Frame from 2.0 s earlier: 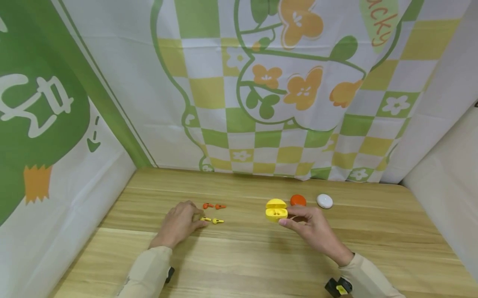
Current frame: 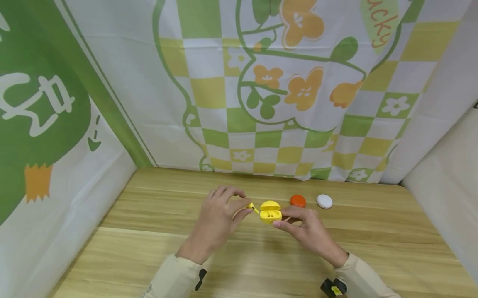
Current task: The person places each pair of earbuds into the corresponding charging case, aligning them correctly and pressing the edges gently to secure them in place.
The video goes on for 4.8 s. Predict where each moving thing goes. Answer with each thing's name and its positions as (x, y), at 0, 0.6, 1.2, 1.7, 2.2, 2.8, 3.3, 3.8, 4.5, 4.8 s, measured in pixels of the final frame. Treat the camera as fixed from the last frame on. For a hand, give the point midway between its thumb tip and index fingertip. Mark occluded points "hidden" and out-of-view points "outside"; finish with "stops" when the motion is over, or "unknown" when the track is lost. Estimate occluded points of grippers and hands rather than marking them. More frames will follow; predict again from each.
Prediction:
yellow earbud: (253, 208) (262, 212) (264, 214) (266, 213) (265, 215) hidden hidden hidden hidden hidden
left hand: (245, 207) (256, 211) (257, 215) (257, 213) (256, 214) (234, 205) (219, 211) (213, 217) (211, 220) (215, 217)

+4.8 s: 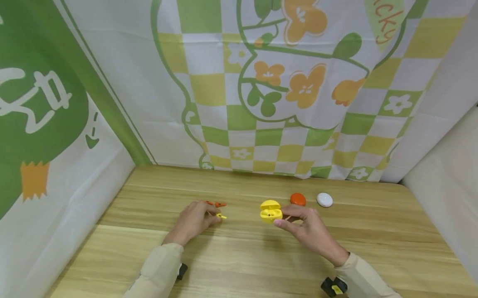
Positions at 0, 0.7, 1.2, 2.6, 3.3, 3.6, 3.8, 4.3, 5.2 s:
yellow earbud: (221, 216) (241, 218) (240, 213) (267, 211) (271, 214) (271, 215) (271, 212) hidden hidden
left hand: (214, 215) (233, 216) (235, 212) (259, 210) (262, 215) (263, 217) (262, 213) (254, 201) (258, 208)

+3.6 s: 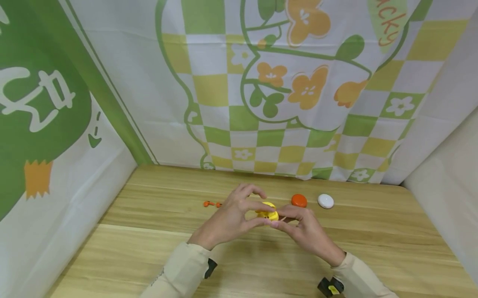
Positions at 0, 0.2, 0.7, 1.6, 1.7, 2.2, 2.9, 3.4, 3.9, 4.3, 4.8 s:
yellow charging case: (270, 214) (271, 213) (268, 212) (271, 214) (272, 214) (269, 217) (280, 219) (313, 218) (328, 219) stops
left hand: (265, 217) (264, 213) (256, 201) (260, 209) (261, 210) (260, 214) (258, 214) (238, 206) stops
right hand: (262, 218) (263, 217) (265, 216) (265, 215) (266, 214) (264, 214) (270, 221) (302, 217) (317, 216) (320, 216) (320, 214)

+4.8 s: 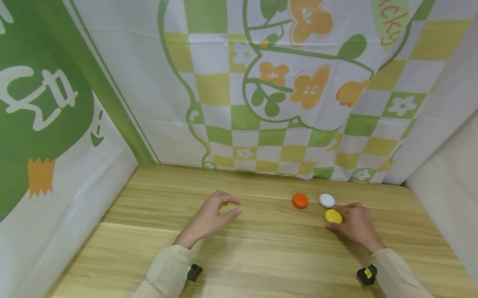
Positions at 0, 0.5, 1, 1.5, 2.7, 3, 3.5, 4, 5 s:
orange charging case: (300, 200) (300, 200) (300, 200) (299, 200) (276, 211) (273, 213) stops
left hand: (236, 205) (235, 206) (234, 206) (235, 206) (261, 211) (264, 214) (262, 213) (262, 212) (263, 207)
right hand: (322, 213) (307, 206) (291, 198) (290, 200) (267, 212) stops

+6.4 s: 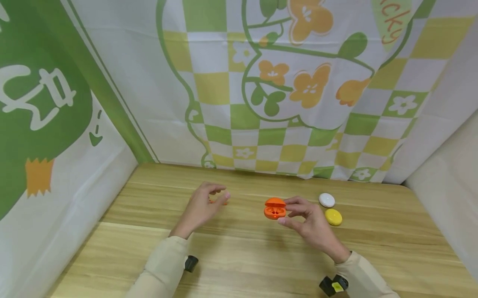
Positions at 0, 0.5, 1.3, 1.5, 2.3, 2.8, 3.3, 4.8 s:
orange earbud: (209, 202) (209, 202) (209, 202) (209, 201) (227, 195) (251, 202) (265, 210) (268, 211)
left hand: (223, 190) (206, 195) (204, 201) (203, 201) (221, 195) (244, 200) (257, 206) (260, 209)

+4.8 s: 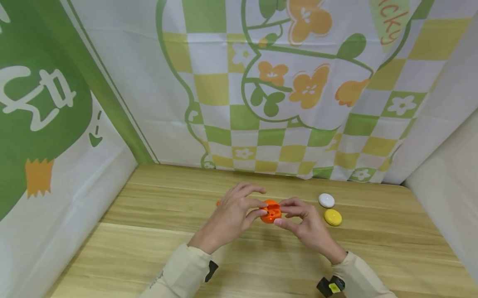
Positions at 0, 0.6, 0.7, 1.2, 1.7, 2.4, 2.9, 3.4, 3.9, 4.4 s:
orange earbud: (218, 203) (218, 203) (218, 203) (218, 203) (218, 203) (218, 203) (223, 204) (221, 206) (221, 202) (231, 199)
left hand: (260, 210) (261, 209) (261, 210) (257, 207) (228, 195) (218, 200) (217, 201) (216, 204) (216, 202) (225, 198)

